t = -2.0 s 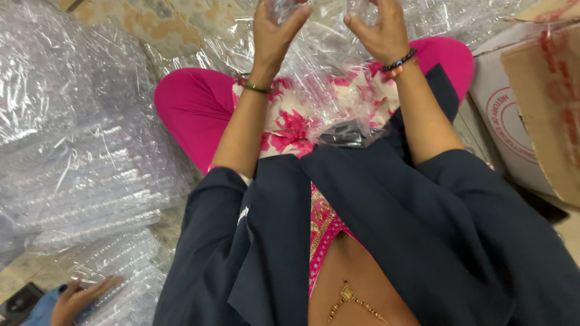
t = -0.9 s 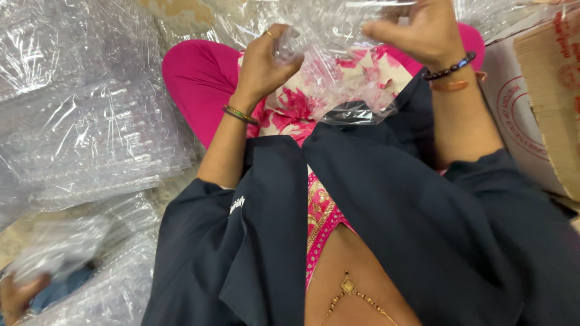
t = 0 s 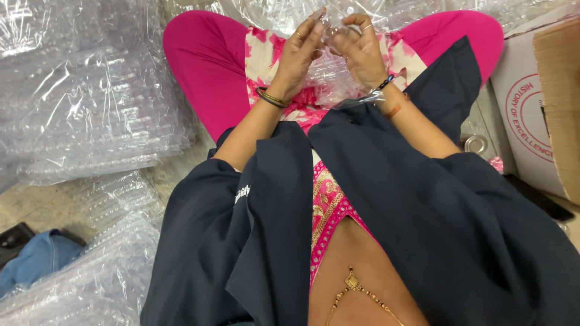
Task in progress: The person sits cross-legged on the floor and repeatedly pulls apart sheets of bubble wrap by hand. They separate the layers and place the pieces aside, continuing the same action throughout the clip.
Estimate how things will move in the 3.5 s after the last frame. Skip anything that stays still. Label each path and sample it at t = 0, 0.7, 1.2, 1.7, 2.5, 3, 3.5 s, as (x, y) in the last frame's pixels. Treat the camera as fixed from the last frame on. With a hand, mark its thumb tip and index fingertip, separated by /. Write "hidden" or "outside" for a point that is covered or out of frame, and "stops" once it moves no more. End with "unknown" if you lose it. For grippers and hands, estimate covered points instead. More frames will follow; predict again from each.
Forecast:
long stack of clear plastic cups: (326, 32) (293, 28) (316, 19) (330, 29) (328, 50) (288, 12) (296, 17)
left hand: (320, 29)/(324, 11) outside/(290, 7) (290, 9)/outside (321, 13)/(337, 12) (332, 80)/(330, 32) (307, 10)/outside (309, 14)/(301, 14)
right hand: (339, 39)/(346, 19) (348, 28)/(338, 24) (314, 36)/(321, 11) (355, 16)/(327, 22) (326, 62)/(330, 42) unknown

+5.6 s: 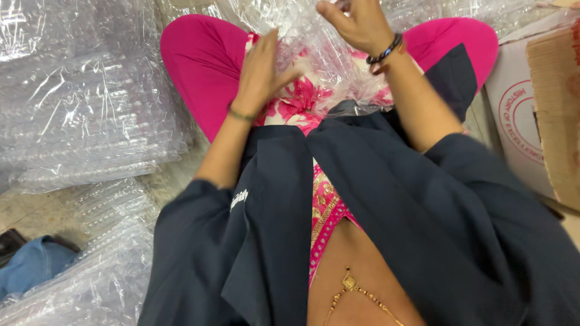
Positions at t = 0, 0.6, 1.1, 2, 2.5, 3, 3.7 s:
long stack of clear plastic cups: (290, 43) (324, 23) (334, 19) (334, 20) (272, 7) outside outside
left hand: (301, 69)/(277, 25) (275, 30)/(289, 31) (283, 22)/(298, 29) (319, 57)/(311, 23) (297, 35)/(284, 21) (329, 10)/outside outside
right hand: (325, 10)/(333, 9) outside unknown

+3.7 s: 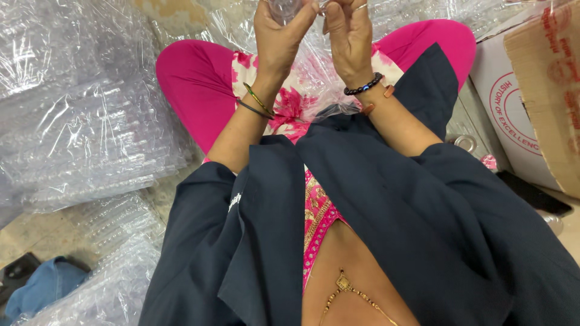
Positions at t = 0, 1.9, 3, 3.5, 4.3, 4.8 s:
clear plastic bag of cup stacks: (317, 72) (317, 72) (316, 55) (312, 55) (307, 56) (367, 58)
long stack of clear plastic cups: (285, 9) outside outside (393, 33) hidden hidden
left hand: (313, 5)/(305, 1) outside (337, 114)/(334, 102) unknown
right hand: (334, 8)/(331, 1) outside outside (383, 50)/(396, 21) (346, 86)/(346, 75) (371, 73)/(372, 57)

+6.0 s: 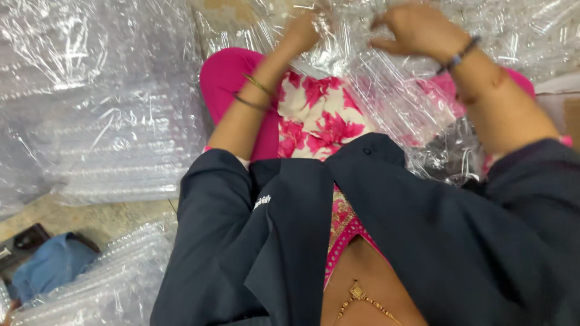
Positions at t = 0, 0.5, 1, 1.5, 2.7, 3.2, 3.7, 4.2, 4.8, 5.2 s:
short stack of clear plastic cups: hidden hidden hidden (352, 9) (354, 47) (345, 44) (366, 36) (367, 39) (352, 34) (356, 51)
left hand: (332, 31)/(338, 20) outside outside (371, 6)/(360, 3) (354, 40)/(357, 39) (329, 28)/(349, 33) (357, 48)/(360, 27) (349, 37)/(353, 27) (343, 28)/(349, 22) (344, 44)/(360, 32)

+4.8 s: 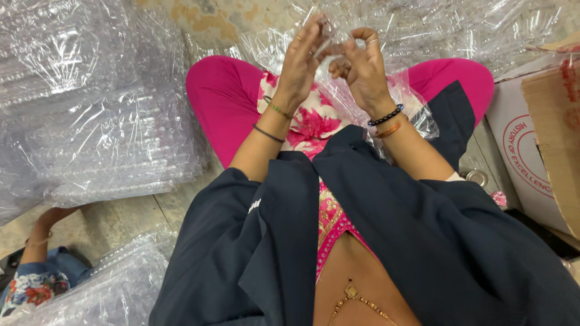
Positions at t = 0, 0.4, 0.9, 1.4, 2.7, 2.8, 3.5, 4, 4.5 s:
short stack of clear plastic cups: (324, 38) (328, 51) (308, 43) (325, 33) (306, 51) (304, 47) (342, 40) (334, 55) (311, 43)
left hand: (315, 33)/(321, 27) (316, 45)/(330, 35) (283, 35)/(308, 20) (312, 42)/(309, 22) (310, 47)/(303, 34) (309, 49)/(298, 31) (341, 37)/(347, 24) (349, 76)/(338, 21) (327, 40)/(315, 23)
right hand: (345, 50)/(352, 37) (339, 57)/(339, 52) (364, 27)/(356, 19) (323, 52)/(325, 28) unknown

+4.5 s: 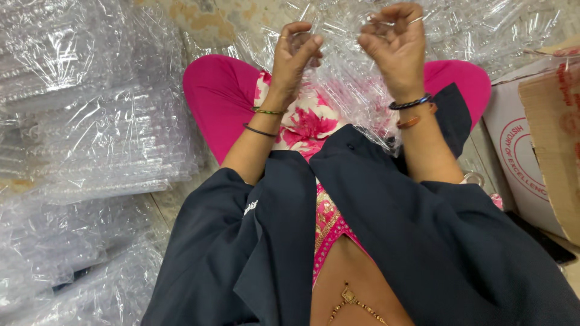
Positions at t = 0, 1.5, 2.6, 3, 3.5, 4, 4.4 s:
short stack of clear plastic cups: (306, 43) (286, 46) (302, 10) (299, 14) (293, 29) (286, 21) (275, 20)
small clear plastic cup: hidden hidden (340, 18) (339, 21) (330, 38) (326, 33) (326, 41)
left hand: (322, 40)/(311, 23) (302, 42)/(284, 27) (317, 4)/outside (319, 8)/outside (307, 21)/outside (305, 18)/outside (295, 17)/outside
right hand: (359, 41)/(384, 12) (337, 32)/(331, 12) (351, 11)/(342, 20) (351, 15)/(339, 25) (337, 31)/(331, 34) (337, 25)/(331, 38) (335, 31)/(328, 41)

